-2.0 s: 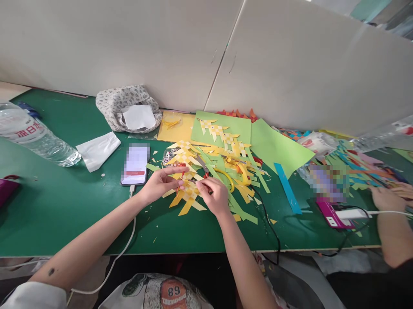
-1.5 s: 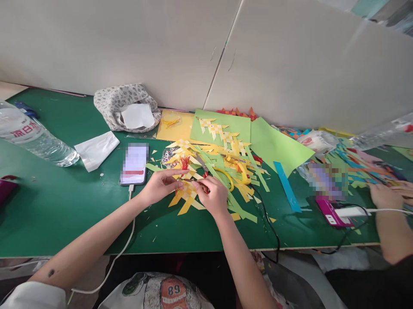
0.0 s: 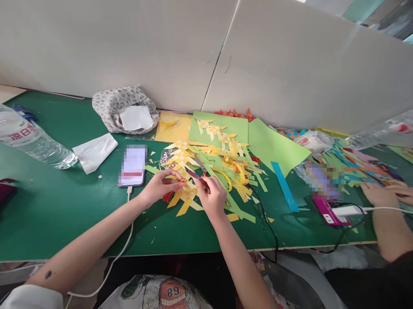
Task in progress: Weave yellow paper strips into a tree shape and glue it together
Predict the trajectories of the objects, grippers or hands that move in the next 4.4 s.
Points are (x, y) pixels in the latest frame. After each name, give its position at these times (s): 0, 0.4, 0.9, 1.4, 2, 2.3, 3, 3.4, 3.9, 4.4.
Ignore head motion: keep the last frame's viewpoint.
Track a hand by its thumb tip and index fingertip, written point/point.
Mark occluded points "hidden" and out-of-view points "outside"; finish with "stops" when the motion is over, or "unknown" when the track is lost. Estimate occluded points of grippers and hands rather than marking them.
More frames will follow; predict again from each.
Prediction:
red tassel: (168, 197) (168, 200) (182, 191) (177, 195) (172, 200) (173, 199) (172, 200) (172, 197) (170, 197) (174, 202)
dark slim craft tweezers: (196, 177) (202, 179) (215, 169) (215, 170) (202, 185) (196, 187) (198, 188) (195, 186) (195, 181) (202, 173)
left hand: (184, 183)/(180, 180) (186, 191)/(179, 186) (187, 195)/(183, 195) (188, 198)/(192, 195) (183, 186)/(188, 180) (182, 187)/(188, 180) (181, 188)/(188, 185) (183, 185)/(184, 186) (184, 179)/(176, 177) (188, 192)/(182, 188)
right hand: (196, 181)/(198, 181) (187, 190)/(200, 189) (194, 182)/(208, 185) (196, 181)/(209, 186) (201, 185)/(205, 196) (193, 188)/(196, 194) (192, 187)/(198, 194) (191, 187)/(196, 191) (194, 185)/(198, 188) (188, 184)/(202, 186)

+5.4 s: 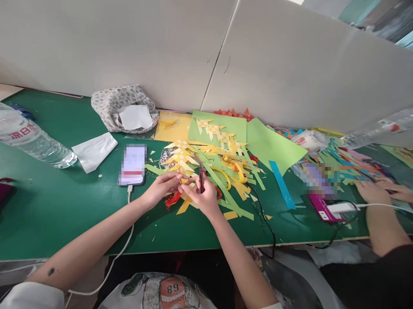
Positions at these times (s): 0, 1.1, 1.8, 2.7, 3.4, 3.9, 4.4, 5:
red tassel: (173, 199) (173, 198) (173, 195) (183, 183) (180, 178) (183, 177) (183, 178) (184, 182)
dark slim craft tweezers: (201, 178) (206, 171) (212, 171) (201, 184) (197, 182) (193, 179) (194, 181) (191, 184)
left hand: (183, 176)/(187, 181) (182, 174)/(190, 175) (186, 182)/(189, 185) (188, 184)/(188, 191) (184, 177)/(184, 183) (185, 179)/(185, 184) (182, 182)/(184, 182) (180, 185)/(185, 184)
right hand: (185, 185)/(198, 188) (188, 185)/(205, 185) (191, 180)/(207, 182) (190, 184)/(192, 184) (204, 186)/(204, 186) (199, 183)/(198, 180) (195, 184)/(196, 185) (195, 185)/(198, 192)

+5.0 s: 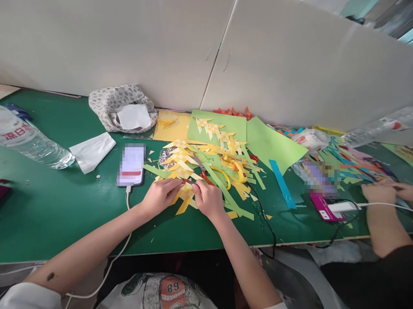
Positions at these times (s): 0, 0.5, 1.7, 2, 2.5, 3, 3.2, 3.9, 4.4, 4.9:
dark slim craft tweezers: (190, 184) (191, 183) (191, 183) (190, 182) (195, 181) (195, 182) (195, 182) (195, 183) (194, 182) (209, 175)
left hand: (179, 186)/(184, 184) (182, 187)/(183, 191) (182, 187)/(183, 190) (181, 185)/(181, 189) (180, 179)/(181, 183) (182, 181)/(184, 187) (183, 180)/(184, 186) (186, 185)/(187, 191) (185, 185)/(178, 196) (185, 187)/(183, 196)
right hand: (194, 185)/(197, 193) (194, 185)/(197, 191) (196, 186)/(199, 192) (196, 185)/(199, 192) (201, 186)/(203, 190) (200, 186)/(202, 189) (200, 187)/(202, 190) (198, 185)/(201, 188) (198, 184)/(201, 189) (213, 178)/(214, 184)

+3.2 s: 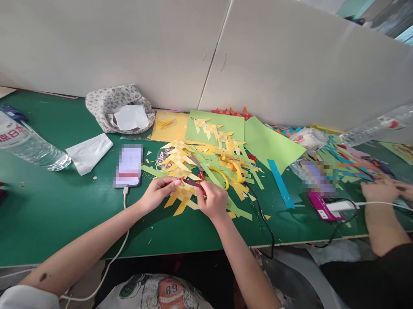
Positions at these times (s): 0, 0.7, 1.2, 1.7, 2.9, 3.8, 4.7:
red tassel: (181, 180) (183, 182) (181, 183) (182, 182) (182, 183) (182, 184) (173, 185)
dark slim craft tweezers: (192, 183) (193, 183) (191, 183) (207, 175) (193, 186) hidden hidden
left hand: (180, 181)/(181, 187) (183, 185)/(184, 192) (182, 186)/(176, 197) (182, 188)/(180, 196) (181, 185)/(179, 194) (183, 188)/(183, 192) (180, 185)/(181, 187)
right hand: (198, 187)/(200, 191) (196, 186)/(198, 188) (195, 185)/(199, 189) (211, 178)/(212, 184) (198, 189)/(200, 191) (190, 184)/(191, 183) (219, 193)/(222, 191)

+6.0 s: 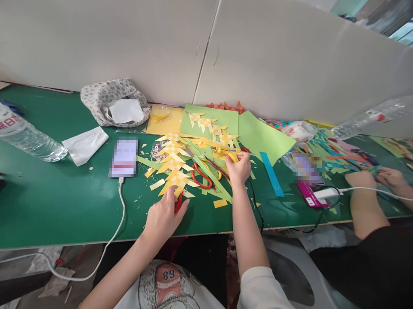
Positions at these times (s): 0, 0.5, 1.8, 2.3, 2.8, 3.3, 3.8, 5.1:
red tassel: (179, 204) (180, 216) (185, 214) (185, 213) stops
yellow hot glue gun: (230, 155) (232, 156) (206, 174) (204, 176) (203, 175) (203, 176) (204, 177) (200, 170)
left hand: (184, 200)/(176, 190) (179, 202)/(176, 204) (188, 216)/(189, 199) (186, 216)/(186, 199) (187, 215)/(186, 199) (187, 215)/(186, 198) (179, 179)/(182, 175) (214, 150)/(211, 156)
right hand: (229, 157)/(238, 155) (231, 156)/(240, 155) (209, 184)/(217, 177) (208, 184)/(215, 179) (209, 184)/(215, 182) (209, 184)/(214, 185) (208, 185)/(216, 184) (208, 174)/(212, 172)

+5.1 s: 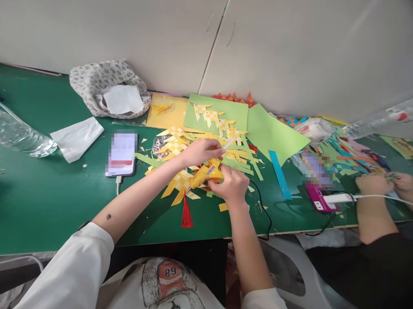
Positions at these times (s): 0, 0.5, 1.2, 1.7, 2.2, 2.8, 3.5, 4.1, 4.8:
right hand: (215, 176)/(220, 174) (215, 175)/(220, 172) (216, 175)/(220, 171) (215, 174)/(219, 170) (217, 174)/(220, 170) (219, 169)/(219, 169) (219, 168)/(219, 169) (219, 165)/(220, 169) (219, 163)/(220, 169)

